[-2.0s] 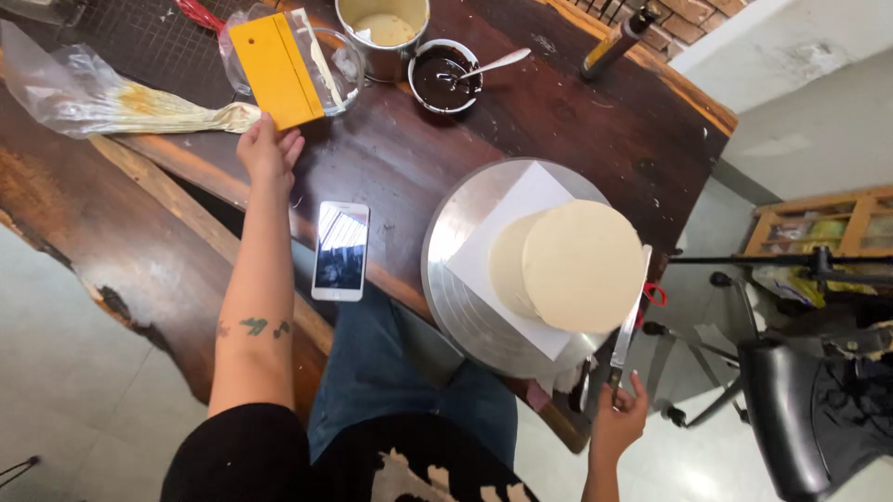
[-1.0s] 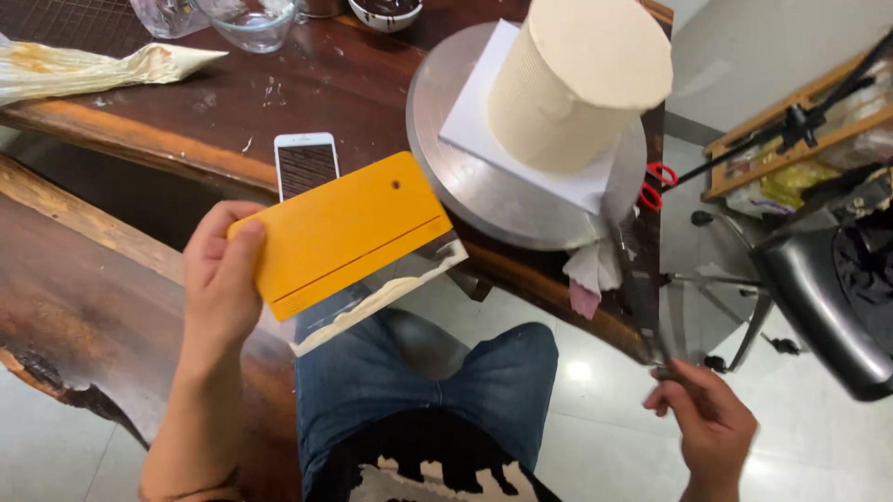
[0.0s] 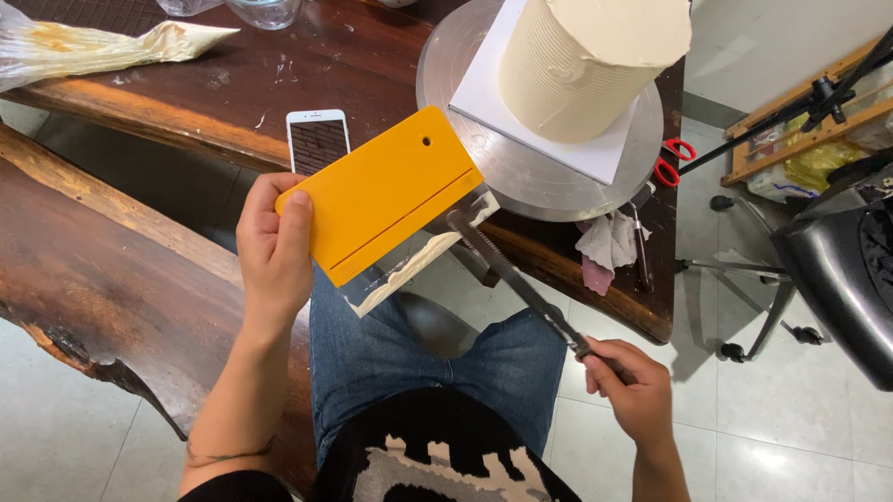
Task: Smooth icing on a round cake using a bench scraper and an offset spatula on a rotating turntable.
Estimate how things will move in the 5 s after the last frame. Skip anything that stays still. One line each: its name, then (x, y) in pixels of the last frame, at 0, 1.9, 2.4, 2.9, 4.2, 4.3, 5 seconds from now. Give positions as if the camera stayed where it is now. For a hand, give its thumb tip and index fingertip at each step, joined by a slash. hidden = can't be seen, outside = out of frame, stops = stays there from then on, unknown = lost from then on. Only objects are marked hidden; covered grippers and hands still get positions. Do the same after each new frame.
yellow bench scraper: (388, 206) (465, 179) (450, 174) (405, 163) (562, 300) (596, 311) (715, 163)
long serrated knife: (527, 293) hidden hidden outside (640, 267) stops
left hand: (300, 197)/(314, 191) (418, 202)/(441, 187) (407, 198)/(431, 180) (385, 208)/(400, 186) (584, 353)/(590, 333) (566, 343)/(568, 321) (548, 265)/(550, 249)

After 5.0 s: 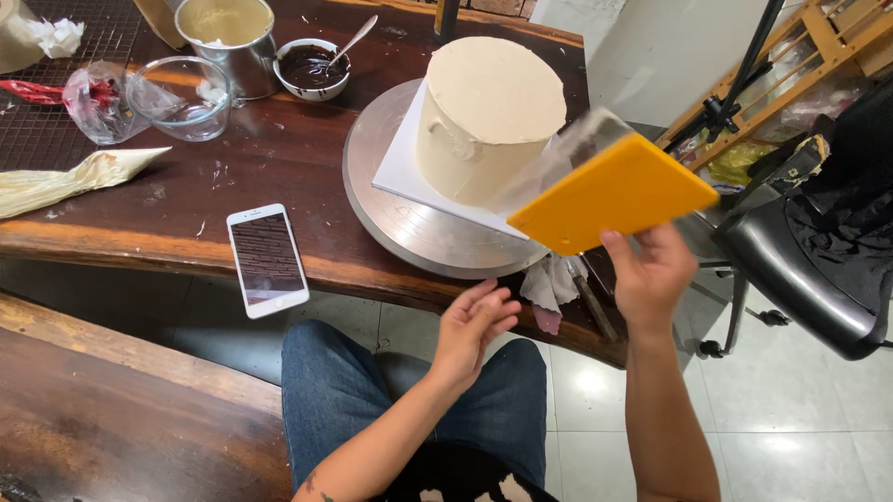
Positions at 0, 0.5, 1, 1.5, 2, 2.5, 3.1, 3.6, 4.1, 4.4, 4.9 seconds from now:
yellow bench scraper: (607, 188) (558, 170) (549, 162) (568, 165) (579, 166) (584, 165) (579, 161) (584, 158) (591, 162) stops
left hand: (495, 300)/(495, 285) (475, 280)/(485, 275) (459, 275)/(462, 277) (381, 250)/(383, 240) (360, 254)/(342, 229) (351, 249)/(343, 222) (346, 245)/(329, 211) (351, 244)/(335, 209) (347, 243)/(336, 207) (350, 251)/(344, 211) (339, 245)/(332, 208)
right hand: (603, 236)/(622, 215) (565, 201)/(574, 196) (556, 191)/(566, 190) (574, 194)/(583, 196) (588, 194)/(597, 195) (593, 192)/(604, 185) (589, 187)/(599, 180) (593, 186)/(604, 180) (597, 189)/(611, 181) stops

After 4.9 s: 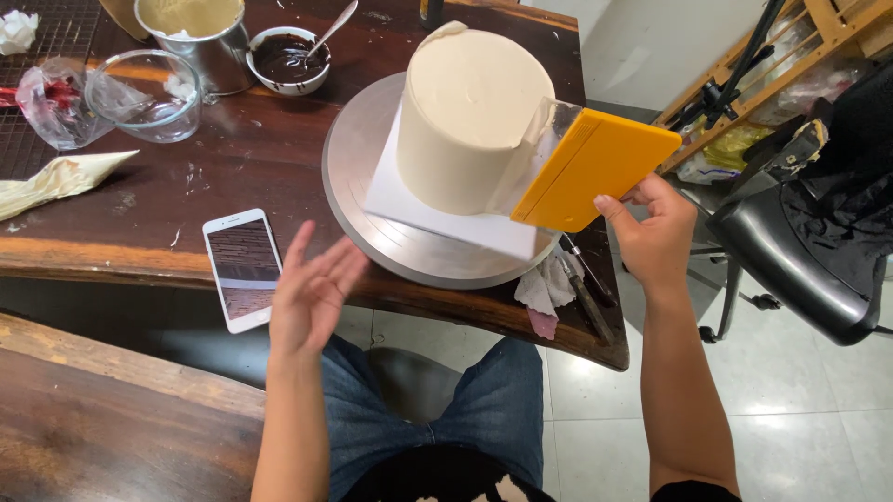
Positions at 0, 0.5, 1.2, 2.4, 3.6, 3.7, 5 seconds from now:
left hand: (320, 263)/(312, 220) (322, 261)/(312, 221) (347, 268)/(354, 231) (343, 268)/(349, 238) (317, 260)/(315, 221) (341, 266)/(346, 231) (317, 257)/(303, 219)

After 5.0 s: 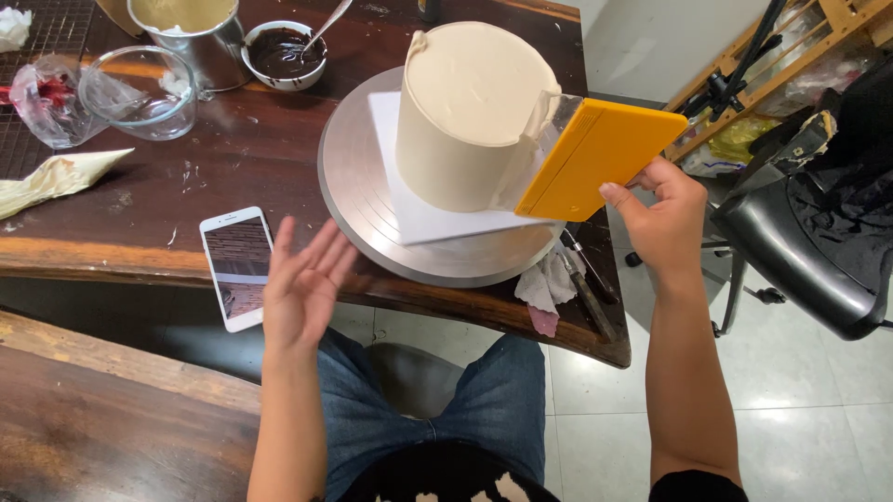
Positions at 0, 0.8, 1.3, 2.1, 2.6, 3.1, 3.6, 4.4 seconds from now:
yellow bench scraper: (593, 158) (721, 183) (493, 372) (419, 332) (394, 323) (446, 348) (444, 344) (454, 347)
small offset spatula: (579, 248) (579, 248) (579, 248) (578, 254) (717, 241) (575, 76) (553, 85) (530, 90)
round metal turntable: (442, 174) (443, 183) (447, 186) (447, 186) (447, 186) (439, 196) stops
round iced cake on white board: (476, 117) (462, 124) (461, 125) (461, 125) (461, 125) (458, 141) (464, 143) (465, 144)
left hand: (313, 255)/(300, 216) (315, 263)/(306, 224) (538, 475)/(503, 373) (380, 349)/(381, 326) (350, 317)/(370, 301) (403, 332)/(423, 322) (398, 331)/(418, 317) (409, 333)/(430, 323)
right hand: (600, 184)/(611, 167) (716, 236)/(742, 219) (529, 401)/(535, 392) (591, 280)/(594, 251) (715, 288)/(727, 252) (630, 135)/(619, 94) (607, 130)/(590, 99) (587, 126)/(566, 99)

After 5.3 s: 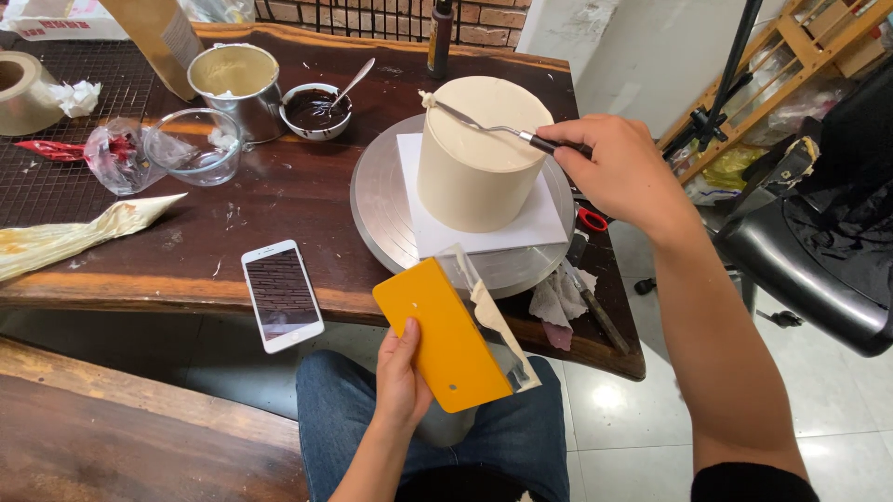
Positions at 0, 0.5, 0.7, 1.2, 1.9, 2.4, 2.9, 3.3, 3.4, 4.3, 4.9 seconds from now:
yellow bench scraper: (453, 332) (420, 320) (418, 319) (419, 320) (419, 322) (406, 315) (426, 328) (400, 319) (392, 312) (396, 319) (368, 307)
small offset spatula: (509, 131) (535, 124) (536, 130) (542, 110) (531, 119) (516, 148) (551, 109) (527, 114) (517, 120) (521, 107) (534, 102)
left hand: (409, 324)/(427, 312) (377, 316)/(396, 302) (374, 316)/(392, 300) (374, 317)/(392, 303) (376, 318)/(394, 303) (361, 311)/(379, 299) (380, 320)/(400, 306) (354, 308)/(374, 291) (345, 304)/(363, 286) (351, 312)/(375, 286) (323, 308)/(350, 280)
right hand: (566, 155)/(544, 131) (599, 157)/(578, 129) (593, 159)/(573, 133) (595, 145)/(576, 119) (585, 146)/(566, 122) (578, 169)/(551, 146) (607, 137)/(588, 114) (581, 139)/(561, 118) (573, 144)/(554, 125) (579, 126)/(558, 107) (596, 127)/(575, 102)

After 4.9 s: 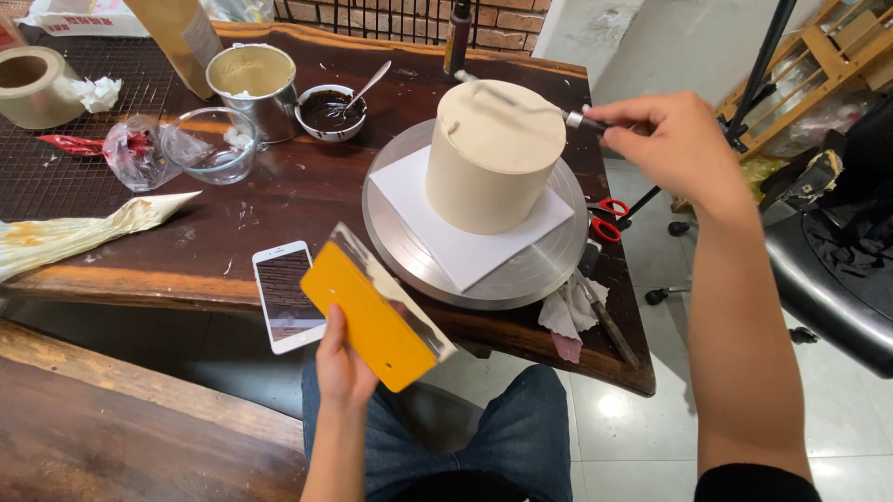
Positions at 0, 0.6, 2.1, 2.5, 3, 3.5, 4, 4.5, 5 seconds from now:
yellow bench scraper: (375, 310) (399, 316) (383, 307) (403, 322) (389, 306) (369, 306) (383, 322) (383, 307) (410, 328)
small offset spatula: (551, 110) (537, 121) (557, 129) (572, 117) (533, 133) (521, 231) (519, 271) (561, 283) (546, 184)
left hand: (331, 309)/(359, 281) (354, 308)/(378, 282) (340, 302)/(361, 273) (359, 311)/(379, 287) (343, 297)/(359, 273) (325, 304)/(342, 287) (345, 307)/(364, 299) (342, 307)/(361, 294) (367, 317)/(391, 297)
right hand: (614, 137)/(593, 112) (595, 139)/(573, 118) (623, 153)/(604, 128) (627, 145)/(606, 124) (593, 160)/(568, 139) (584, 242)/(566, 221) (576, 267)/(557, 255) (644, 266)/(612, 255) (636, 154)/(610, 164)

